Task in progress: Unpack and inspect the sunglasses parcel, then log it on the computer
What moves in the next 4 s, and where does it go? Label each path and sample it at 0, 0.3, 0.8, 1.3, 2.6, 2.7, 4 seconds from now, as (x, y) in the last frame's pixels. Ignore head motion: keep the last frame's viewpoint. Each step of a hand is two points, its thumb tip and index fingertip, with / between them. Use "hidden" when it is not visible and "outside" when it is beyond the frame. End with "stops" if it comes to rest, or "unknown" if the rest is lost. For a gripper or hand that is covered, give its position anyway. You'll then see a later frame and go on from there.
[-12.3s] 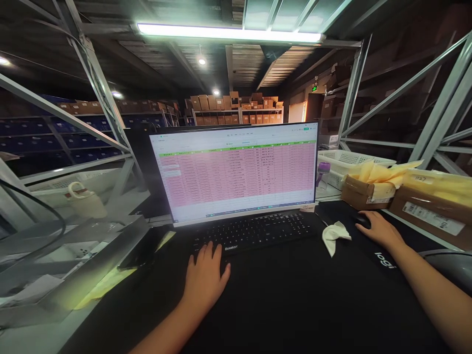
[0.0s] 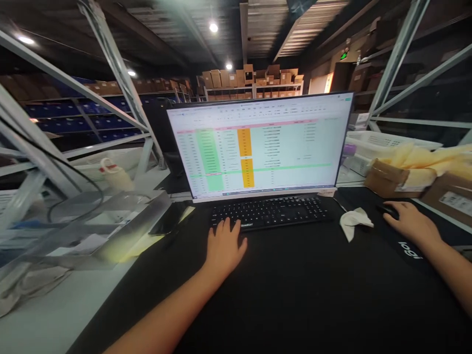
right hand: (383, 211)/(383, 204) (383, 211)/(383, 203) (382, 211)/(381, 205) (383, 211)/(381, 204) (380, 212)/(379, 204) (379, 213)/(377, 205) (378, 216)/(373, 205)

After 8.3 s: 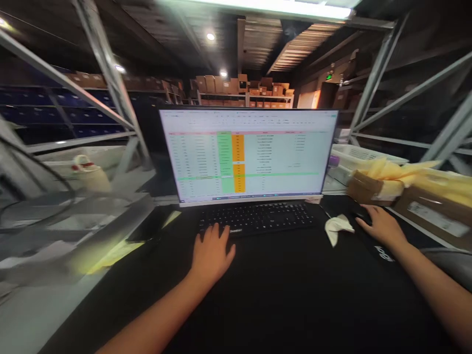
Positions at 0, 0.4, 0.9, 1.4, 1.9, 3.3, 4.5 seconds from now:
right hand: (356, 216)/(356, 207) (309, 223)/(304, 212) (297, 223)/(294, 217) (304, 217)/(301, 207) (354, 220)/(354, 211) (354, 221)/(352, 213) unknown

